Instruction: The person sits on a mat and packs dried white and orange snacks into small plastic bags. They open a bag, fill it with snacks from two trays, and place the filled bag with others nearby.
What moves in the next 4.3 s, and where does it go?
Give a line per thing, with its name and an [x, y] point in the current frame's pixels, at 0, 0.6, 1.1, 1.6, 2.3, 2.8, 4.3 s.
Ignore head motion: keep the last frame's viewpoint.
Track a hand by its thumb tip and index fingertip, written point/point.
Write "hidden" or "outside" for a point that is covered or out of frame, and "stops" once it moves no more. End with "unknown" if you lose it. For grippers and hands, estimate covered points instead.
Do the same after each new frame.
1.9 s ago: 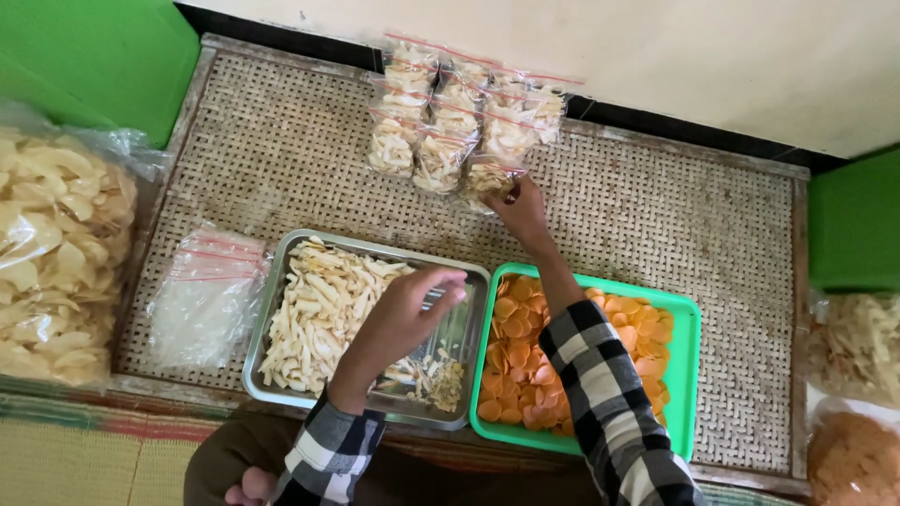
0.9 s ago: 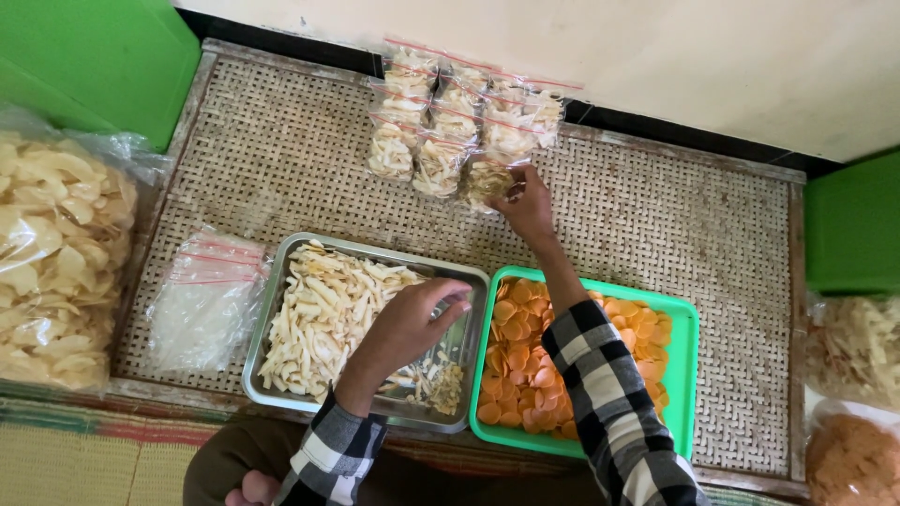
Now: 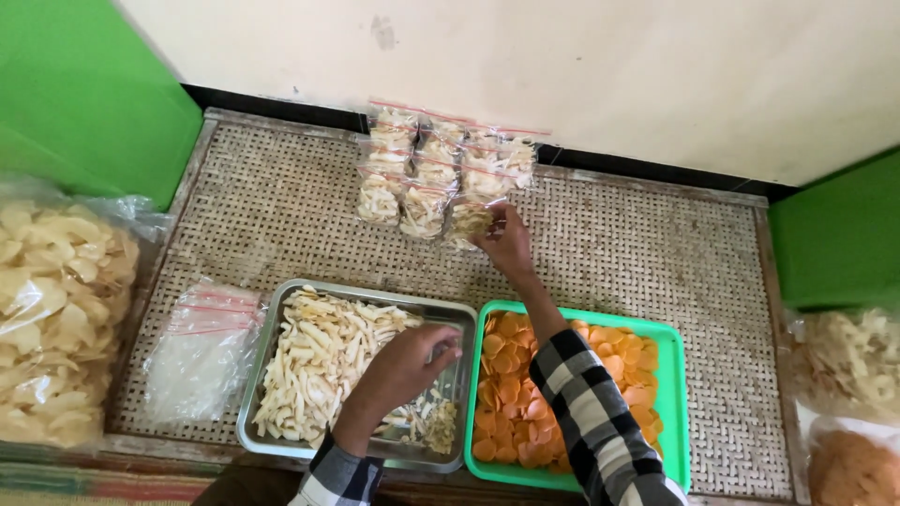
small filled bag of white snacks: [470, 222] [443, 249] stops
left hand: [459, 352]/[462, 344] [406, 360]/[408, 366] [392, 392]/[391, 401] [350, 444]/[359, 426] [217, 375]/[186, 362] [217, 374]/[202, 370] [172, 378]/[147, 354]
right hand: [468, 240]/[488, 211] [443, 305]/[462, 295] [406, 397]/[410, 391] [405, 419]/[403, 406] [416, 423]/[416, 416] [415, 422]/[416, 412] [234, 401]/[214, 384]

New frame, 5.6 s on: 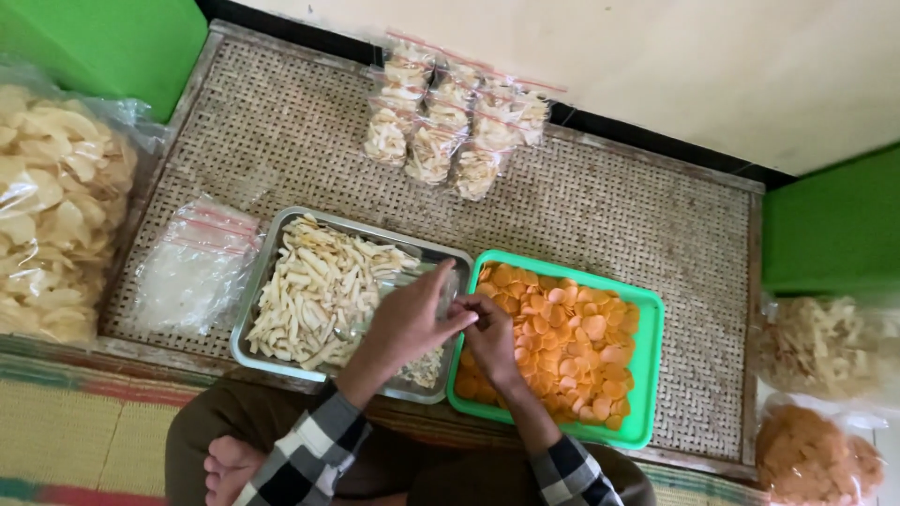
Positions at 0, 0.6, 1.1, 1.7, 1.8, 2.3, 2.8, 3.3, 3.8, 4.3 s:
small clear zip bag: [450, 295] [444, 301] [440, 300] [436, 300] [438, 302] [427, 319] [416, 311] [420, 314] [425, 314] [431, 312]
pinch of white snack pieces: hidden hidden hidden hidden hidden hidden hidden [432, 276] [444, 280] [458, 310]
left hand: [478, 316]/[453, 263] [438, 302]/[446, 288] [439, 323]/[446, 294] [443, 321]/[443, 297] [434, 324]/[445, 298] [418, 316]/[422, 318] [400, 303]/[416, 288] [402, 299]/[405, 309] [404, 297]/[399, 311] [416, 318]/[415, 319]
right hand: [457, 307]/[457, 299] [458, 312]/[464, 300] [456, 310]/[457, 305] [449, 309]/[451, 303] [450, 309]/[450, 303] [437, 308]/[439, 299] [419, 275]/[423, 270] [431, 283]/[435, 281] [439, 292]/[443, 286] [452, 315]/[454, 313]

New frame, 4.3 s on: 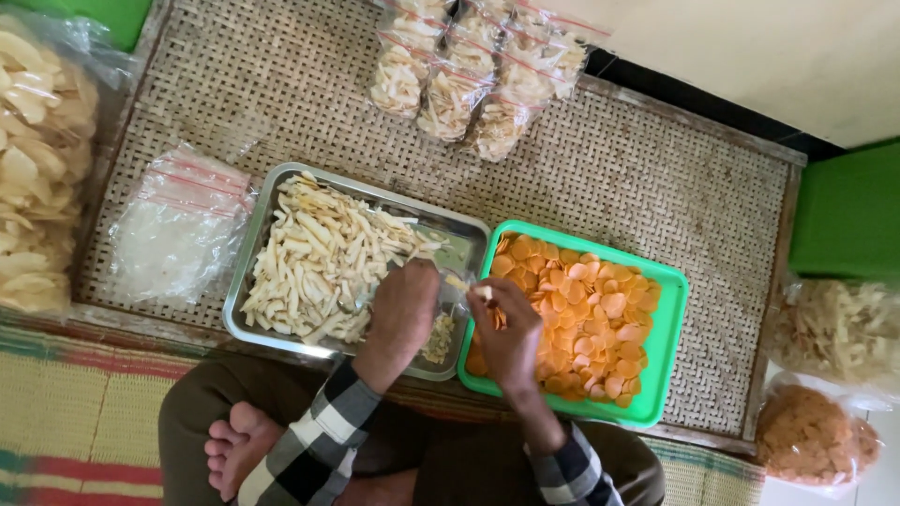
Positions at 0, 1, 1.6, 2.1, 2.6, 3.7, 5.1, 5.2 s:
small clear zip bag: [440, 285] [430, 278] [440, 278] [436, 279] [440, 282] [449, 268] stops
pinch of white snack pieces: [472, 288] [426, 289] hidden hidden hidden hidden hidden hidden
left hand: [424, 291]/[422, 292] [411, 288]/[409, 285] [429, 280]/[430, 292] [435, 284]/[420, 276] [432, 291]/[427, 293] [441, 257]/[447, 259] [436, 265]/[449, 254] [438, 268]/[449, 254]
right hand: [465, 293]/[468, 291] [436, 297]/[435, 291] [443, 313]/[439, 296] [438, 314]/[429, 306] [456, 314]/[454, 320] [409, 327]/[399, 314] [454, 281]/[453, 285] [456, 281]/[453, 284]

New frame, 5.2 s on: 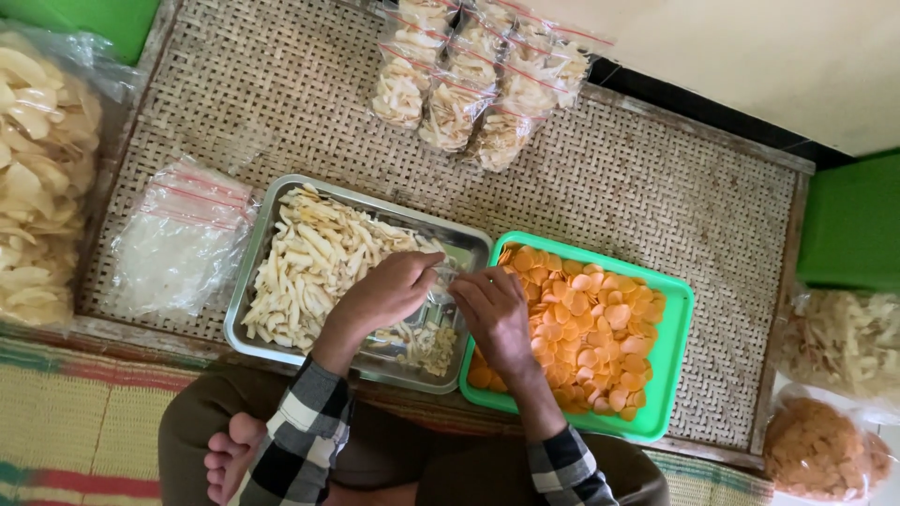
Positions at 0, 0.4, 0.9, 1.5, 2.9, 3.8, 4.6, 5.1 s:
left hand: [437, 275]/[448, 261] [423, 266]/[440, 253] [419, 263]/[432, 252] [422, 270]/[436, 257] [423, 262]/[443, 249] [425, 265]/[441, 254] [434, 270]/[445, 257] [427, 265]/[440, 254]
right hand: [456, 287]/[452, 290] [434, 359]/[435, 348] [398, 316]/[397, 311] [428, 339]/[427, 330] [401, 312]/[402, 313] [408, 330]/[412, 324] [455, 278]/[451, 273] [420, 335]/[423, 323]

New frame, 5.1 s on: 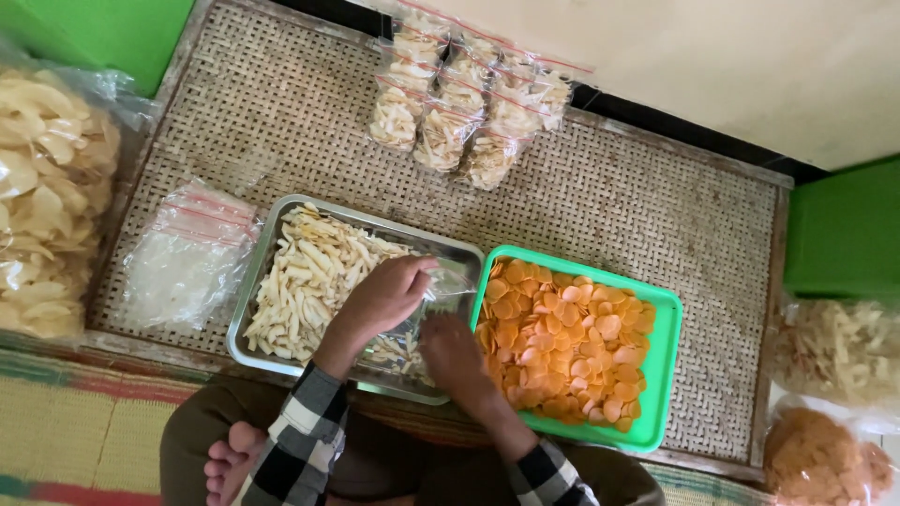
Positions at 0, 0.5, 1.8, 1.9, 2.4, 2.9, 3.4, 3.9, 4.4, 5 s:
right hand: [420, 349]/[423, 337] [429, 337]/[421, 330] [456, 295]/[459, 291] [467, 295]/[470, 294] [417, 356]/[412, 331] [413, 344]/[405, 334] [446, 324]/[439, 313] [464, 294]/[468, 291] [455, 339]/[459, 320] [426, 345]/[428, 344]

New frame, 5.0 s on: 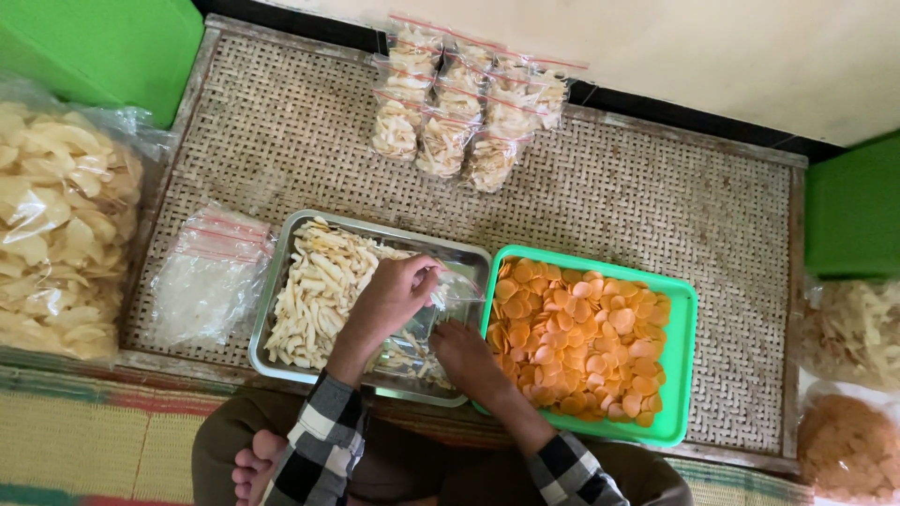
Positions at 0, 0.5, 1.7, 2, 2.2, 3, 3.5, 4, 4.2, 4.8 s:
right hand: [434, 351]/[436, 350] [459, 319]/[463, 316] [445, 353]/[437, 343] [439, 358]/[434, 356] [444, 357]/[442, 353] [470, 291]/[478, 289] [463, 298]/[466, 298] [485, 295]/[480, 292] [447, 377]/[449, 378] [402, 360]/[399, 335]

